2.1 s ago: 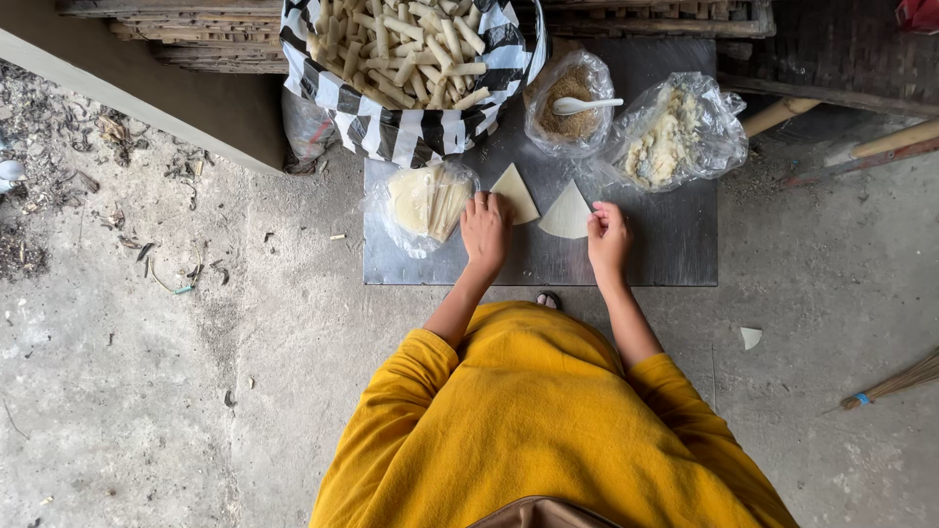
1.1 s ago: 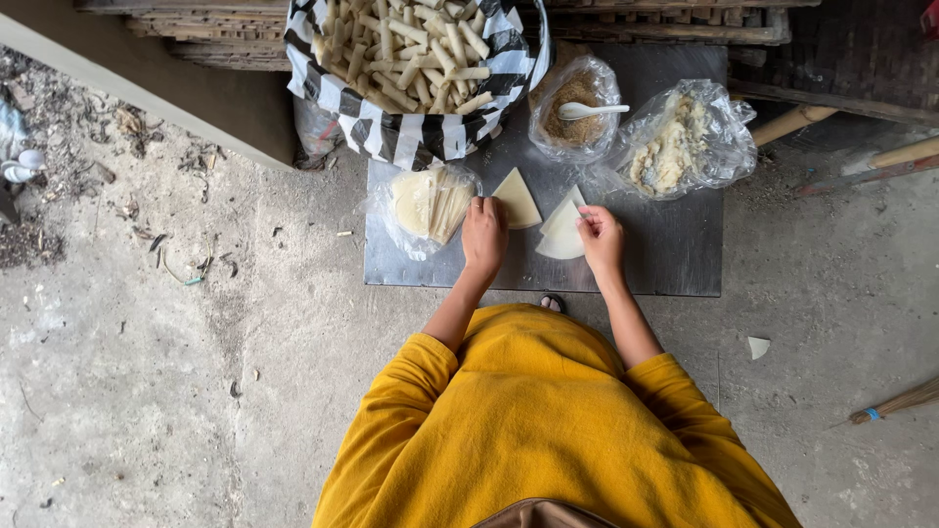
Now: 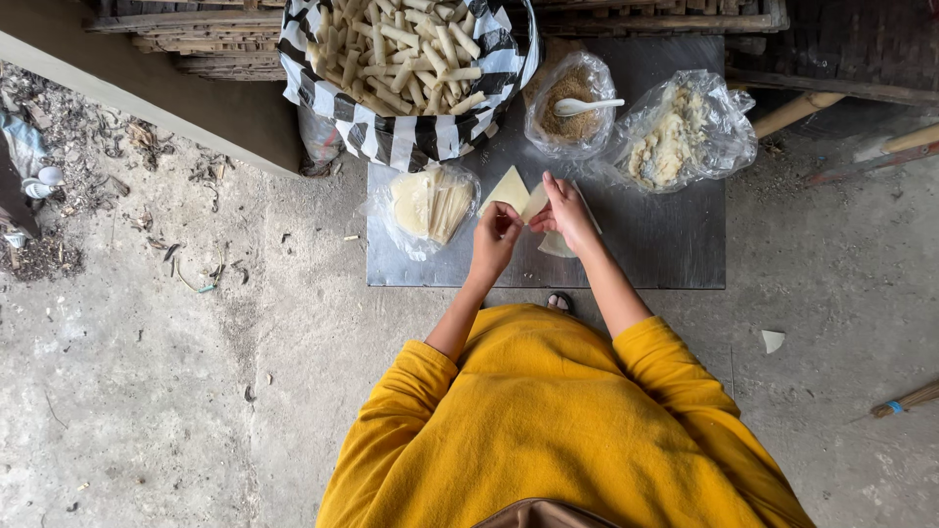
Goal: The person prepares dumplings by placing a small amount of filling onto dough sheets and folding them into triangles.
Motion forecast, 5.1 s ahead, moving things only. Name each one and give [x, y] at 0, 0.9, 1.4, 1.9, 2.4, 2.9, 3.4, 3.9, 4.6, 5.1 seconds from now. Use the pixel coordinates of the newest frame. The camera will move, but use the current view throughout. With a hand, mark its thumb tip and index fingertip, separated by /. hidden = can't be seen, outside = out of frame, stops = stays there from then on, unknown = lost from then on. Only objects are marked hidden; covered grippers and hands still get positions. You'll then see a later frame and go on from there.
stack of triangular dough sheets: [508, 195] [517, 207] [521, 206] [512, 208] [512, 218] stops
triangular dough sheet: [571, 209] [571, 209] [571, 209] [571, 209] [571, 209] [571, 209] [571, 209] [571, 209] [582, 220] [580, 231]
triangular dough sheet: [536, 205] [566, 252] [563, 254] [570, 244] [570, 244] [570, 244] [570, 244] hidden hidden hidden
triangular dough sheet: hidden hidden hidden [510, 248] [565, 274] [563, 271] [563, 271] hidden hidden hidden
triangular dough sheet: hidden hidden hidden hidden hidden hidden [528, 290] [566, 285] [559, 280] [557, 279]
left hand: [518, 223]/[513, 219] [500, 212]/[494, 206] [509, 211]/[498, 204] [500, 219]/[496, 216] [496, 222]/[491, 219] [498, 227]/[498, 225] [500, 224]/[498, 211] [570, 232]/[545, 202] [565, 232]/[556, 220] [562, 232]/[562, 221]
right hand: [546, 180]/[540, 194] [580, 249]/[593, 242] [577, 249]/[586, 233] [526, 255]/[526, 253] [577, 250]/[583, 239] [540, 226]/[551, 209] [545, 277]/[539, 270] [580, 280]/[588, 266] [577, 276]/[585, 267] [577, 278]/[577, 260]

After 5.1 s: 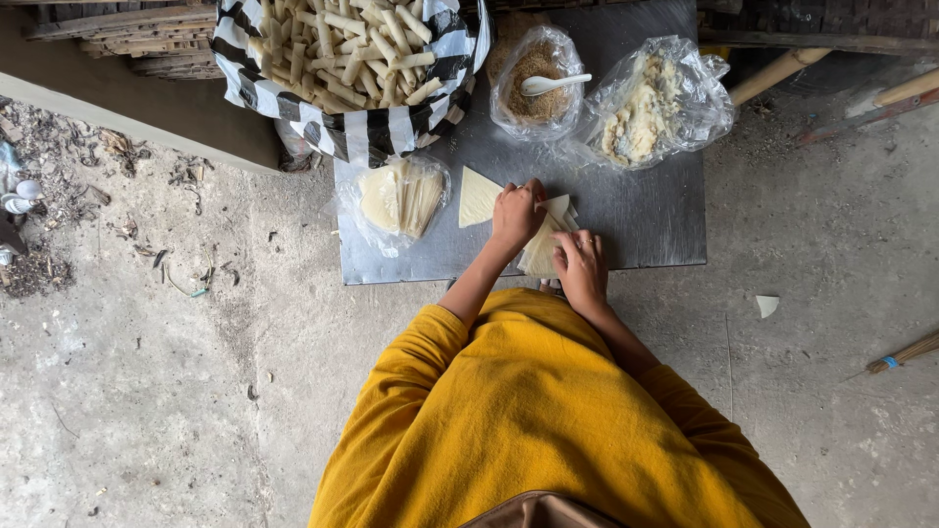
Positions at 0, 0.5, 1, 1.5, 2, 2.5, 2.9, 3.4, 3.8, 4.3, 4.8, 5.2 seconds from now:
triangular dough sheet: [555, 205] [552, 205] [544, 176] [542, 159] stops
triangular dough sheet: [540, 257] [540, 256] [534, 229] [536, 230] [536, 232] [538, 232] [549, 227] stops
plastic bag of brown filling: [537, 84] [537, 84] [537, 84] [537, 84] [537, 84] [537, 84] [537, 84] [535, 81] [546, 68] [563, 2] [545, 53] [545, 53]
white plastic spoon: [552, 84] [552, 84] [552, 84] [552, 84] [552, 84] [552, 84] [552, 84] [552, 85] [557, 72] outside [544, 35] [544, 35]
left hand: [541, 208]/[540, 197] [541, 208]/[542, 195] [530, 178]/[532, 165] [537, 176]/[525, 166] [514, 149]/[516, 136] [512, 138]/[509, 121] [469, 199]/[462, 188] [502, 115]/[486, 100] [523, 66]/[499, 32] [520, 7]/outside [487, 147]/[479, 123] [442, 224]/[439, 210]
right hand: [557, 253]/[556, 235] [558, 252]/[550, 229] [553, 222]/[544, 200] [553, 222]/[545, 200] [553, 224]/[547, 207] [554, 224]/[548, 208] [573, 208]/[566, 199] [560, 86]/[595, 55] [580, 62]/[579, 64] outside [562, 114]/[561, 98] [480, 225]/[473, 214]

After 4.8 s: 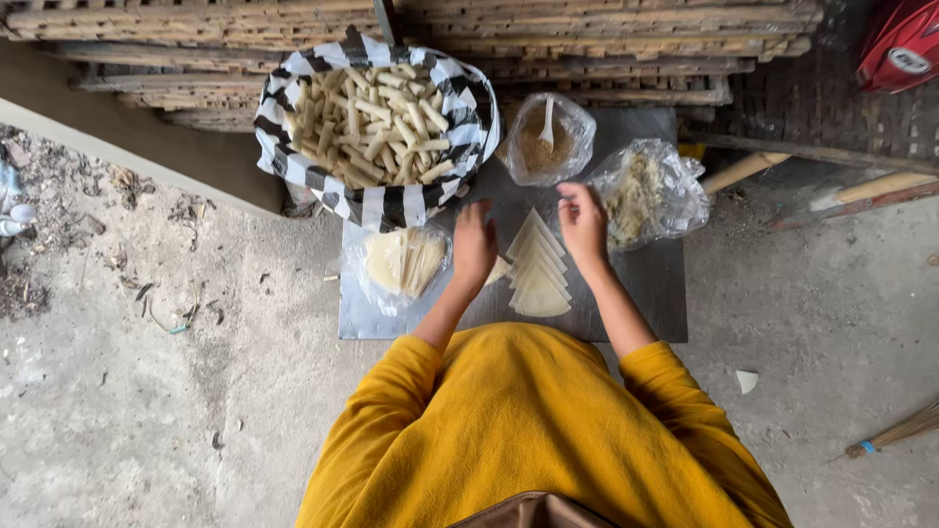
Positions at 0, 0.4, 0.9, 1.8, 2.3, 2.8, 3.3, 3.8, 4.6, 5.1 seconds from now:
stack of triangular dough sheets: [499, 268] [465, 282] [456, 296] [481, 326] [485, 308] [473, 305] [479, 317] [518, 332] [522, 329] [521, 338]
triangular dough sheet: hidden hidden hidden hidden [503, 325] [526, 373] [536, 323] [539, 311] [543, 316] [545, 320]
left hand: [490, 224]/[484, 203] [441, 291]/[439, 278] [431, 272]/[463, 261] [475, 289]/[495, 283] [471, 281]/[478, 280] [454, 284]/[468, 276] [462, 293]/[467, 291] [513, 303]/[518, 306] [517, 303]/[518, 307] [511, 299]/[527, 303]
right hand: [561, 202]/[561, 188] [479, 297]/[472, 286] [478, 294]/[473, 288] [505, 284]/[507, 281] [519, 336]/[522, 336] [539, 347]/[538, 348] [542, 302]/[550, 280] [540, 296]/[552, 277] [553, 301]/[566, 284] [534, 317]/[536, 308]

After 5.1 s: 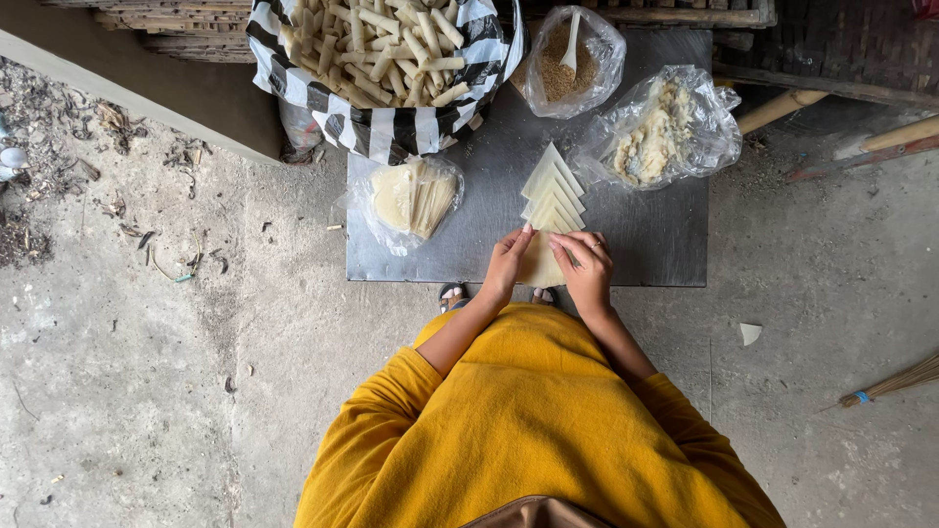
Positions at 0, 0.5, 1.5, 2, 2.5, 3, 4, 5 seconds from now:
stack of triangular dough sheets: [540, 261] [531, 251] [493, 234] [471, 221] stops
triangular dough sheet: hidden [528, 274] [545, 266] [551, 248] [549, 251] [551, 256] [553, 248] [546, 242]
torn dough strip: hidden hidden hidden hidden [595, 241] [642, 212] stops
left hand: [527, 229]/[542, 235] [514, 233]/[520, 236] [481, 222]/[481, 214] [560, 258]/[554, 253] [536, 236]/[532, 236] [543, 249]/[545, 245] [542, 250]/[519, 234] [538, 246]/[523, 226]
right hand: [553, 243]/[555, 233] [546, 279]/[544, 276] [556, 251]/[564, 234] [566, 248]/[573, 225] [600, 248]/[607, 231] [576, 238]/[581, 219] [653, 157]/[646, 135] [573, 213]/[557, 210]

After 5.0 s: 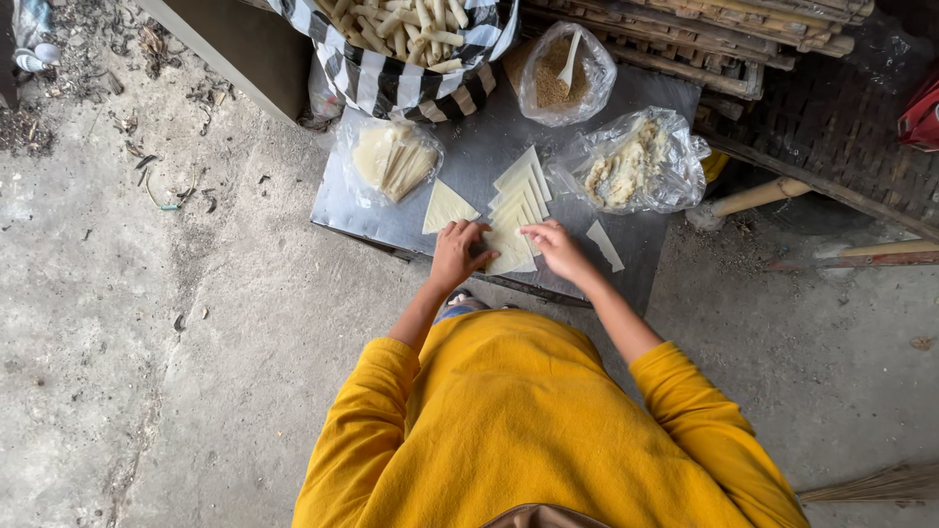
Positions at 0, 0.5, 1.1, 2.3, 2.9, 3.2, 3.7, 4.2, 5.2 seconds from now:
left hand: [497, 255]/[488, 232] [495, 253]/[497, 233] [494, 252]/[495, 231] [492, 261]/[492, 235] [500, 209]/[504, 186] stops
right hand: [541, 235]/[527, 229] [552, 243]/[519, 218] [562, 238]/[516, 221] [580, 192]/[518, 185] [568, 189]/[520, 167] [599, 174]/[572, 149] [638, 195]/[618, 164] [634, 201]/[614, 182] [578, 203]/[525, 191]

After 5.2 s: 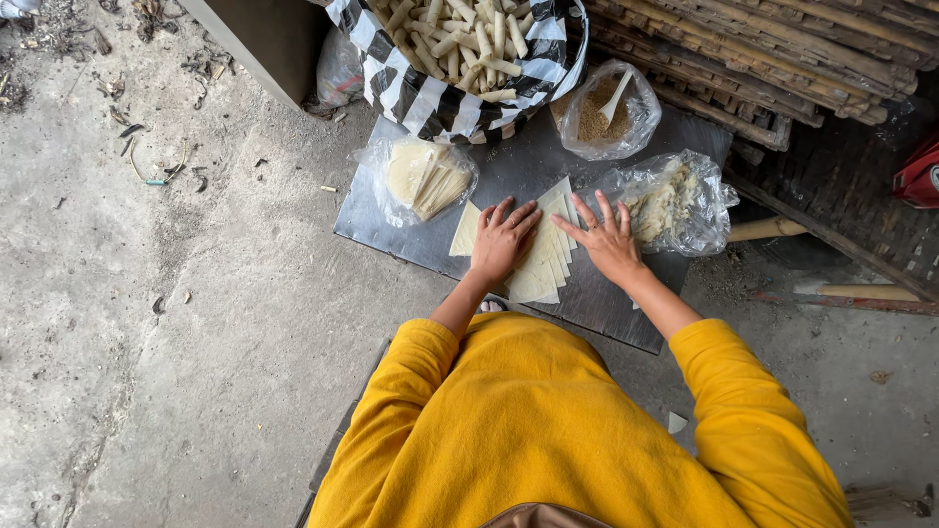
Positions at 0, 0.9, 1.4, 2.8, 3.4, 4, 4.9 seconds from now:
right hand: [602, 233]/[554, 218] [597, 241]/[574, 232] [611, 216]/[554, 196] [581, 223]/[564, 190] [583, 213]/[572, 197] [581, 241]/[581, 199] [606, 105]/[615, 105]

